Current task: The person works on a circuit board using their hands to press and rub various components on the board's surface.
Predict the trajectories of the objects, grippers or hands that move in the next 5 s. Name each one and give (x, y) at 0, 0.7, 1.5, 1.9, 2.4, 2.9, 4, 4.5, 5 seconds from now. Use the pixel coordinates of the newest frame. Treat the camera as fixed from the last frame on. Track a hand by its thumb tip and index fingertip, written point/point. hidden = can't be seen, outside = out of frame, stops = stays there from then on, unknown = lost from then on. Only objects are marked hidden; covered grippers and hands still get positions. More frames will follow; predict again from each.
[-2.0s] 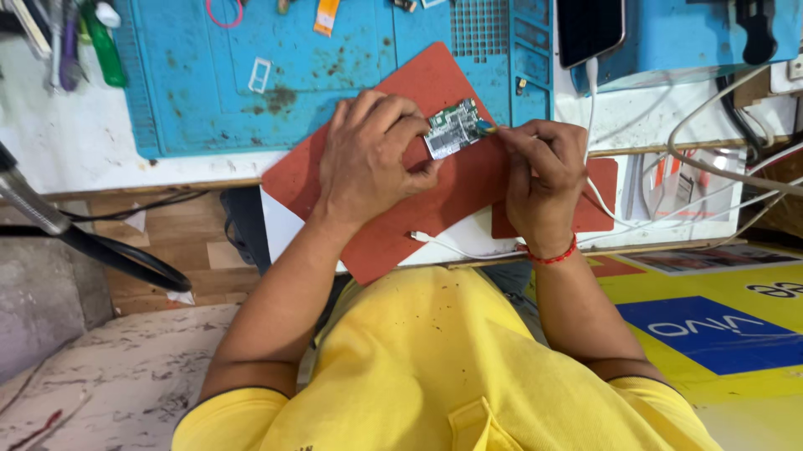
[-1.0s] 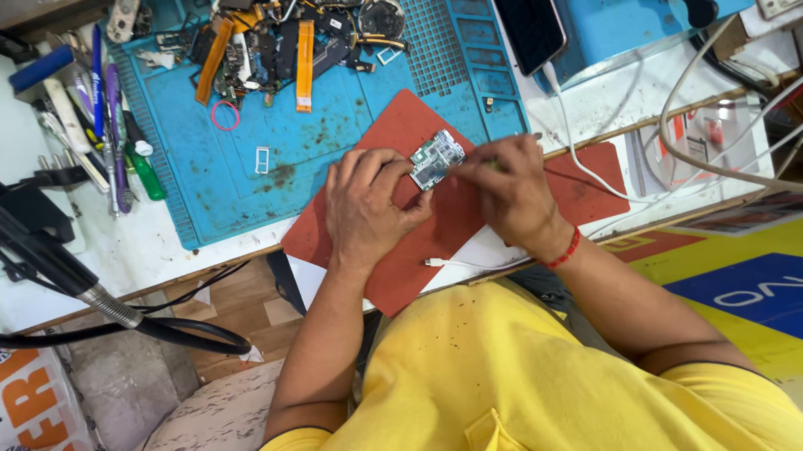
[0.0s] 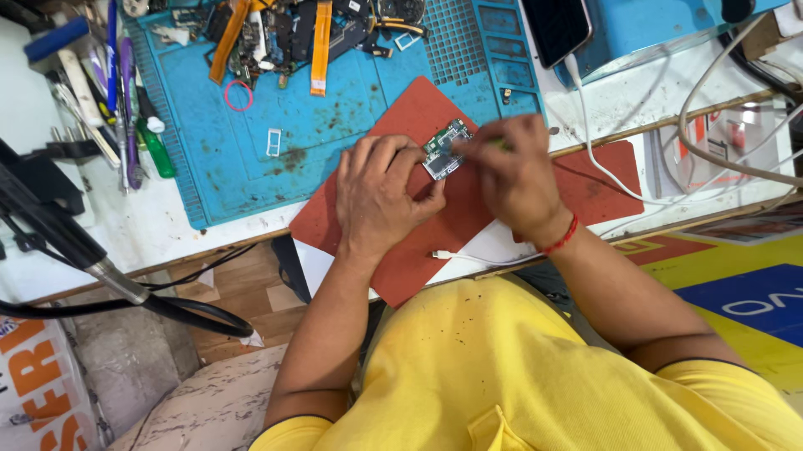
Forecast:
small green-handled brush with blue bristles: (489, 147) (459, 152) (465, 127) (467, 147) (474, 155) (469, 180) (458, 192) (452, 164) (463, 194)
right hand: (480, 168)/(449, 156) (468, 163)/(440, 160) (469, 143)/(439, 141) (475, 155)/(444, 151) (479, 159)/(446, 153) (481, 202)/(436, 166) (461, 191)/(439, 162) (463, 188)/(444, 159) (465, 205)/(452, 175)

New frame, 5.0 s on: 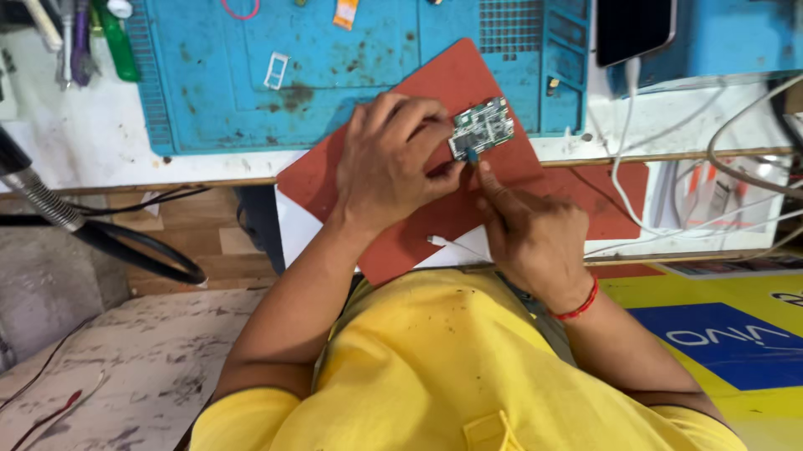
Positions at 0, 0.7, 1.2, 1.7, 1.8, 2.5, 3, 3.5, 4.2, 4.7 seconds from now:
small green-handled brush with blue bristles: (481, 179) (469, 138) (480, 168) (525, 127) (517, 115) (502, 139) (487, 145) (503, 112) (502, 145) (505, 151)
right hand: (479, 191)/(474, 156) (471, 159)/(463, 129) (483, 170)/(474, 136) (538, 143)/(514, 120) (530, 126)/(512, 111) (514, 140)/(486, 141) (503, 149)/(478, 143) (499, 126)/(479, 120) (515, 150)/(489, 138) (526, 148)/(497, 134)

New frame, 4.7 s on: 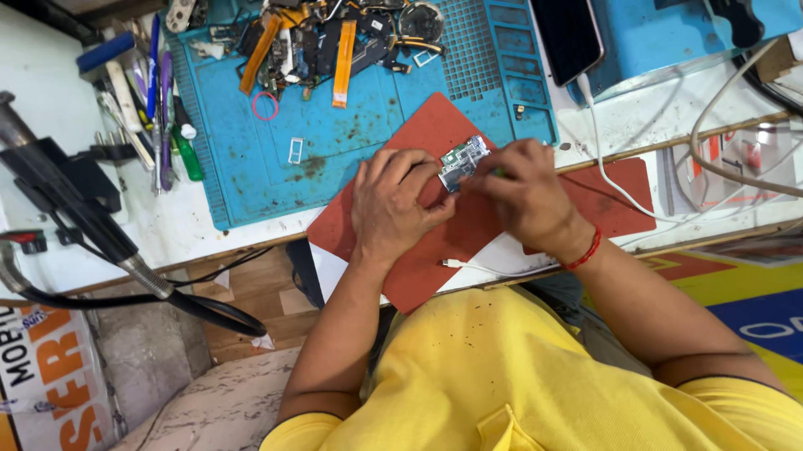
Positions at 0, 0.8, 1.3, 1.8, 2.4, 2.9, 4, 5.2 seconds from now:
small green circuit board: (463, 163) (463, 163) (458, 168) (458, 169) (453, 171) (452, 175) (448, 164) (446, 166)
small green-handled brush with blue bristles: (487, 175) (477, 165) (495, 154) (483, 178) (462, 191) (486, 171) (462, 184) (470, 157)
left hand: (450, 195)/(436, 168) (452, 196)/(437, 166) (447, 196)/(436, 169) (446, 196)/(433, 174) (442, 200)/(426, 179) (442, 203)/(425, 181) (436, 200)/(422, 170) (439, 193)/(420, 170)
right hand: (506, 169)/(475, 163) (484, 173)/(457, 167) (495, 177)/(470, 165) (489, 192)/(464, 181) (477, 207)/(457, 197) (487, 191)/(458, 179) (478, 187)/(448, 180) (480, 167)/(448, 165)

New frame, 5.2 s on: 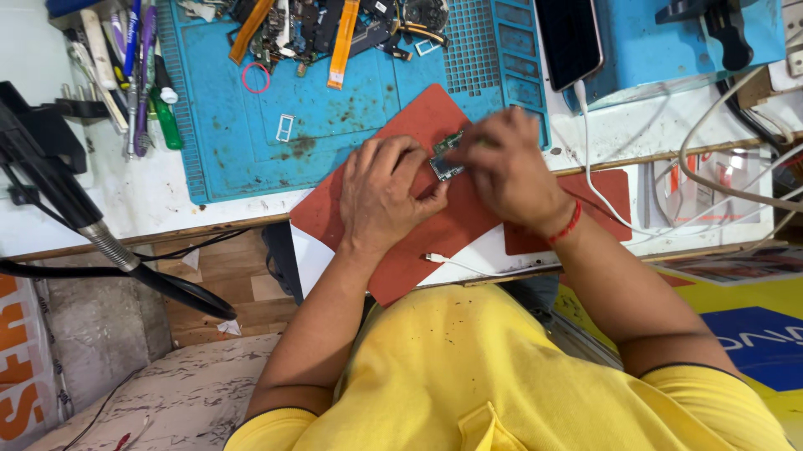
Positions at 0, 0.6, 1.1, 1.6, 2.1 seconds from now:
small green-handled brush with blue bristles: (474, 147) (474, 168) (473, 147) (493, 138) (487, 148)
right hand: (482, 158)/(451, 152) (482, 175)/(453, 165) (480, 156)/(452, 148) (507, 147)/(486, 141) (491, 163)/(463, 152)

